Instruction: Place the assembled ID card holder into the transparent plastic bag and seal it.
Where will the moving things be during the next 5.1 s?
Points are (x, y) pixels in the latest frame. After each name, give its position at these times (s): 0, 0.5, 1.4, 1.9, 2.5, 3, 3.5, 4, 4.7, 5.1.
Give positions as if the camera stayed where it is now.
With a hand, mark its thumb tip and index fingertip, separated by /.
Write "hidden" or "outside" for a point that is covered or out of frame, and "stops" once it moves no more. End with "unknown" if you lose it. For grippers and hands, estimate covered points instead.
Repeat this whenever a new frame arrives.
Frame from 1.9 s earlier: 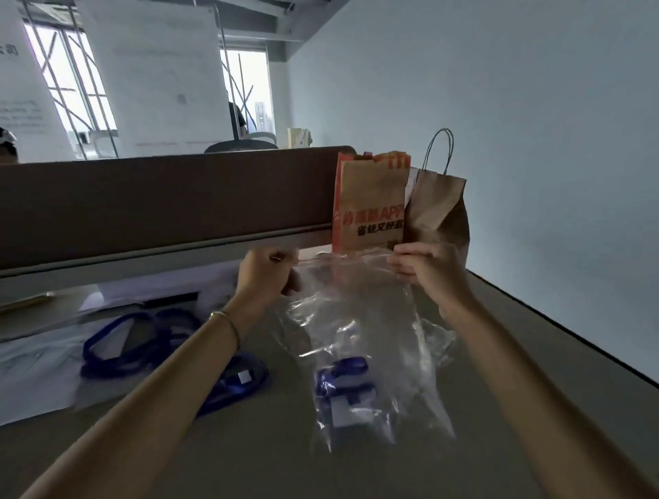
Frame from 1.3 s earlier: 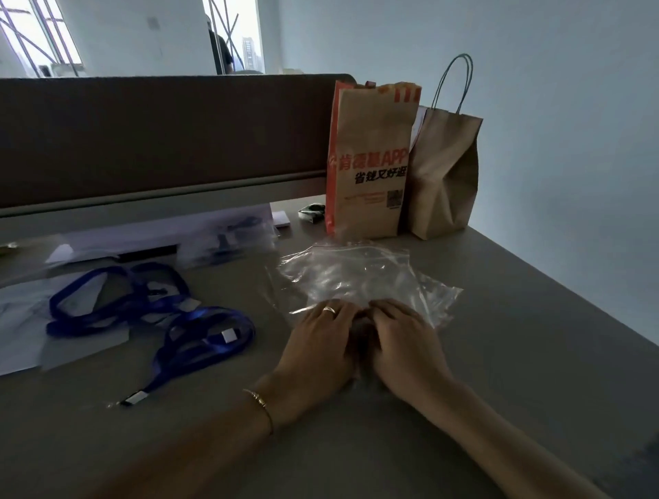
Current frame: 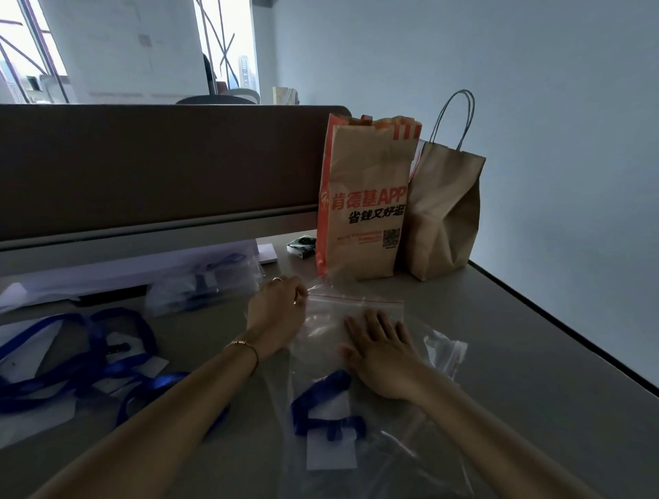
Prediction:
clear zip bag containing ID badge: (348, 391) (342, 379) (326, 359) (319, 358) (313, 348) (307, 339) (301, 333) stops
left hand: (301, 297)/(307, 297) (297, 292)/(296, 274) (273, 277)/(268, 256) (260, 268)/(253, 248) (248, 260)/(237, 242) (241, 254)/(231, 236) (229, 251)/(220, 235) (226, 252)/(224, 236) (227, 259)/(216, 244) (229, 253)/(236, 244)
right hand: (343, 344)/(349, 313) (307, 295)/(302, 290) (299, 276)/(298, 274) (312, 268)/(313, 264) (331, 259)/(333, 259) (344, 258)/(348, 256) (352, 253)/(357, 251) (349, 256)/(348, 245) (354, 242)/(362, 252) (350, 244)/(350, 225)

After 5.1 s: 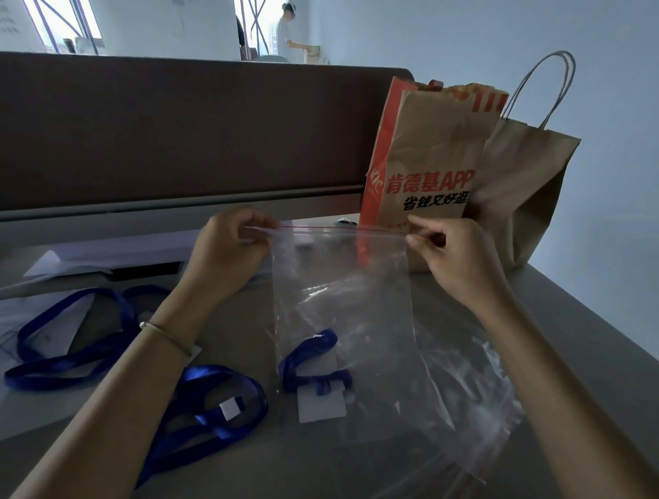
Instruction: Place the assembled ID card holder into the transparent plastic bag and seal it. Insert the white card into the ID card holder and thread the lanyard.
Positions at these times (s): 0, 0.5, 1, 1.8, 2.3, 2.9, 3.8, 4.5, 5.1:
clear zip bag containing ID badge: (345, 331) (337, 346) (319, 357) (337, 335) (334, 328) (289, 247) (234, 268) (223, 260) (210, 268)
blue lanyard: (141, 303) (141, 303) (141, 303) (141, 303) (141, 303) (141, 303) (141, 303) (141, 303) (91, 361)
left hand: (270, 237)/(279, 228) (326, 447)/(347, 385) (297, 425)/(336, 358) (277, 327)/(292, 305) (306, 335)/(294, 315) (250, 272)/(280, 289) (186, 265)/(175, 247) (151, 273)/(160, 260) (107, 366)/(118, 352)
right hand: (408, 236)/(409, 212) (377, 434)/(331, 372) (373, 359)/(339, 370) (377, 287)/(394, 293) (361, 293)/(359, 293) (334, 213)/(302, 211) (284, 247)/(282, 248) (282, 245)/(276, 224) (127, 369)/(183, 367)

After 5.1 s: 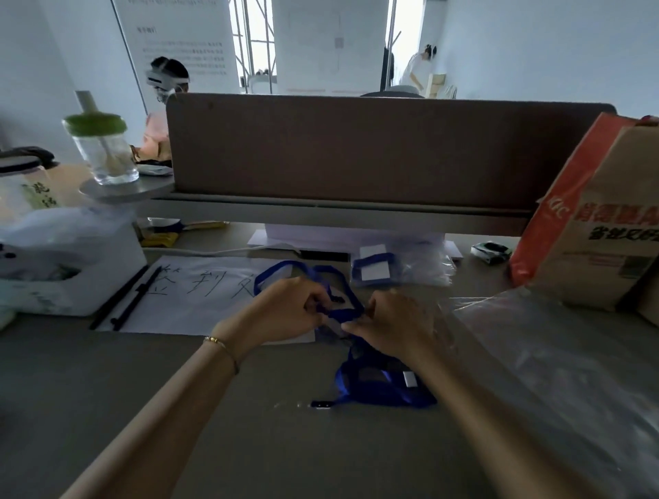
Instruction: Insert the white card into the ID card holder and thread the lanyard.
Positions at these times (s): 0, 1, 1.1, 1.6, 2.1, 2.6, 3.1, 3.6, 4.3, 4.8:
clear ID holder with white card: hidden (353, 334) (355, 336) (341, 348) (311, 295) (328, 305) (348, 279) (348, 270) (315, 254) (330, 287)
blue lanyard: (381, 383) (381, 383) (381, 383) (381, 383) (386, 409) (396, 369) (395, 362) (391, 357) (368, 346) (378, 347)
blue lanyard: (340, 303) (395, 309) (393, 308) (376, 310) (359, 295) stops
left hand: (327, 314)/(331, 307) (343, 328)/(356, 305) (356, 350)/(366, 307) (353, 367)/(339, 320) (314, 279)/(293, 288) (328, 306)/(329, 284) (339, 281)/(347, 260) (323, 277)/(337, 265) (299, 247)/(300, 242) (324, 265)/(332, 262)
right hand: (339, 320)/(375, 330) (438, 294)/(433, 287) (423, 290)/(412, 287) (399, 294)/(382, 294) (313, 426)/(330, 402) (346, 296)/(350, 305) (361, 267)/(360, 281) (348, 269)/(343, 286) (336, 276)/(334, 302) (342, 305)/(342, 319)

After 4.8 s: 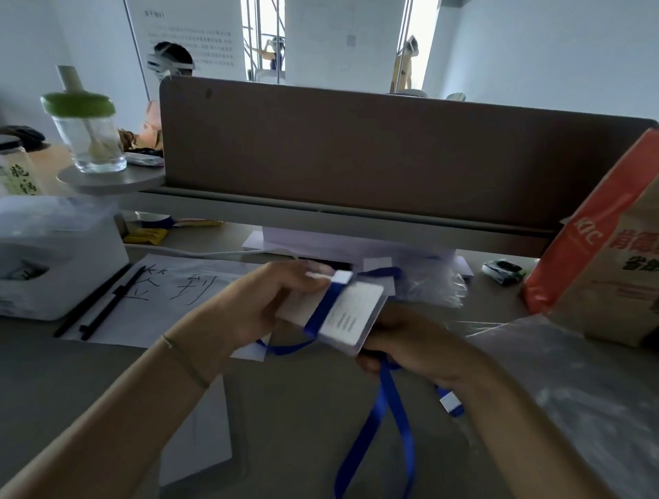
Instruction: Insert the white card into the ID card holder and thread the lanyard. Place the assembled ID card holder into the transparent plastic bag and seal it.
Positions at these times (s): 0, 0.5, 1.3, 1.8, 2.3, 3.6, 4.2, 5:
clear ID holder with white card: (332, 307) (324, 366) (315, 254) (324, 362) (334, 320) (653, 421) outside outside
blue lanyard: (383, 381) (373, 362) (327, 315) (328, 349) (337, 318) (587, 381) outside outside
clear zip bag: (571, 396) (571, 396) (571, 396) (571, 396) (571, 396) (571, 396) outside outside
left hand: (328, 284)/(336, 279) (333, 336)/(337, 324) (297, 240)/(302, 238) (339, 327)/(342, 318) (332, 289)/(333, 287) (554, 399)/(572, 413) outside outside
right hand: (346, 331)/(345, 350) (365, 316)/(382, 346) (321, 338)/(344, 369) (364, 323)/(383, 350) (358, 316)/(351, 332) outside/(646, 396) outside outside

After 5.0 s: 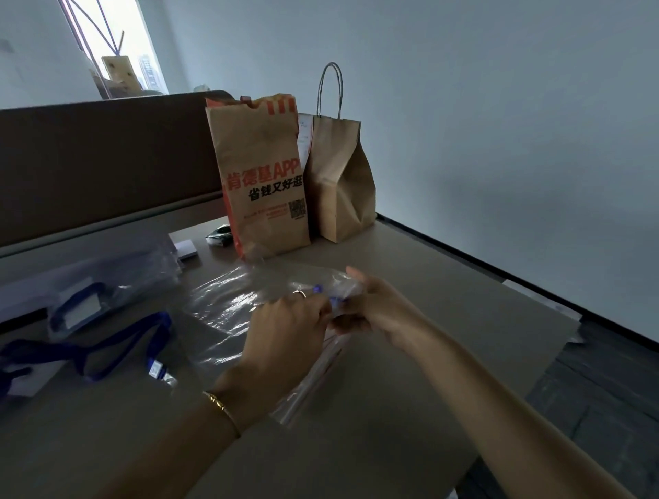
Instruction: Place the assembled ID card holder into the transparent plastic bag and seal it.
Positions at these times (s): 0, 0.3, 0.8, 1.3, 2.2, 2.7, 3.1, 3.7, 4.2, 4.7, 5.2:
clear ID holder with white card: (335, 303) (329, 311) (305, 313) (245, 318) (198, 450) (207, 449) (212, 448) (238, 428) (238, 429) (222, 421) (203, 416)
blue lanyard: (329, 298) (324, 307) (305, 307) (244, 310) (224, 430) (233, 448) (241, 449) (269, 413) (266, 409) (252, 396) (231, 390)
clear zip bag: (263, 324) (264, 325) (257, 324) (201, 291) (140, 400) (159, 392) (166, 386) (185, 389) (190, 389) (178, 365) (156, 359)
left hand: (326, 314)/(319, 320) (302, 319)/(303, 326) (233, 322)/(230, 317) (127, 192)/(132, 193) (27, 301)/(52, 300) (178, 405)/(187, 390) (175, 393)/(182, 359) (177, 349)/(177, 332) (142, 319)/(148, 325) (133, 304)/(129, 301) (132, 299)/(122, 279)
right hand: (336, 309)/(352, 268) (332, 308)/(342, 279) (332, 285)/(336, 284) (295, 188)/(288, 196) (211, 252)/(209, 234) (210, 395)/(193, 390) (180, 397)/(192, 346) (189, 348)/(198, 324) (181, 336)/(191, 307) (158, 308)/(145, 282) (134, 301)/(131, 300)

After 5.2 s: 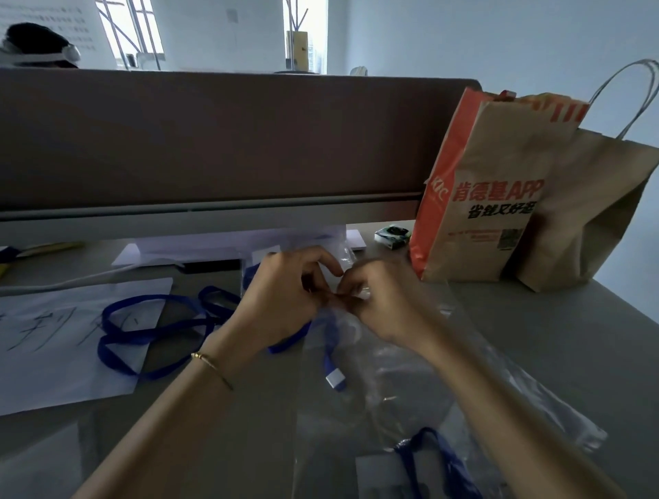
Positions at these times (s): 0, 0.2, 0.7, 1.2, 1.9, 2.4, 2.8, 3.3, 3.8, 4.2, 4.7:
clear ID holder with white card: (396, 477) (398, 480) (396, 480) (396, 482) (388, 481) (379, 477) (374, 474) (369, 471) (369, 472) (361, 470) (343, 394)
blue lanyard: (435, 463) (437, 466) (437, 469) (436, 469) (429, 468) (418, 466) (414, 465) (409, 462) (410, 466) (389, 480) (362, 388)
clear zip bag: (376, 396) (379, 397) (375, 392) (374, 390) (364, 382) (354, 381) (349, 380) (346, 382) (356, 418) (344, 409) (326, 368)
left hand: (338, 298)/(340, 276) (334, 300)/(344, 277) (322, 287)/(333, 267) (316, 284)/(319, 261) (299, 271)/(296, 247) (286, 265)/(283, 242) (278, 263)/(276, 242) (276, 266)/(281, 251) (328, 315)/(349, 313) (348, 390)/(352, 385) (312, 315)/(328, 341)
right hand: (336, 299)/(333, 297) (338, 302)/(335, 302) (344, 291)/(341, 291) (347, 286)/(350, 287) (373, 275)/(376, 274) (391, 270)/(395, 268) (408, 272)/(406, 268) (407, 264)/(401, 259) (382, 310)/(365, 313) outside/(336, 445) (358, 378)/(344, 383)

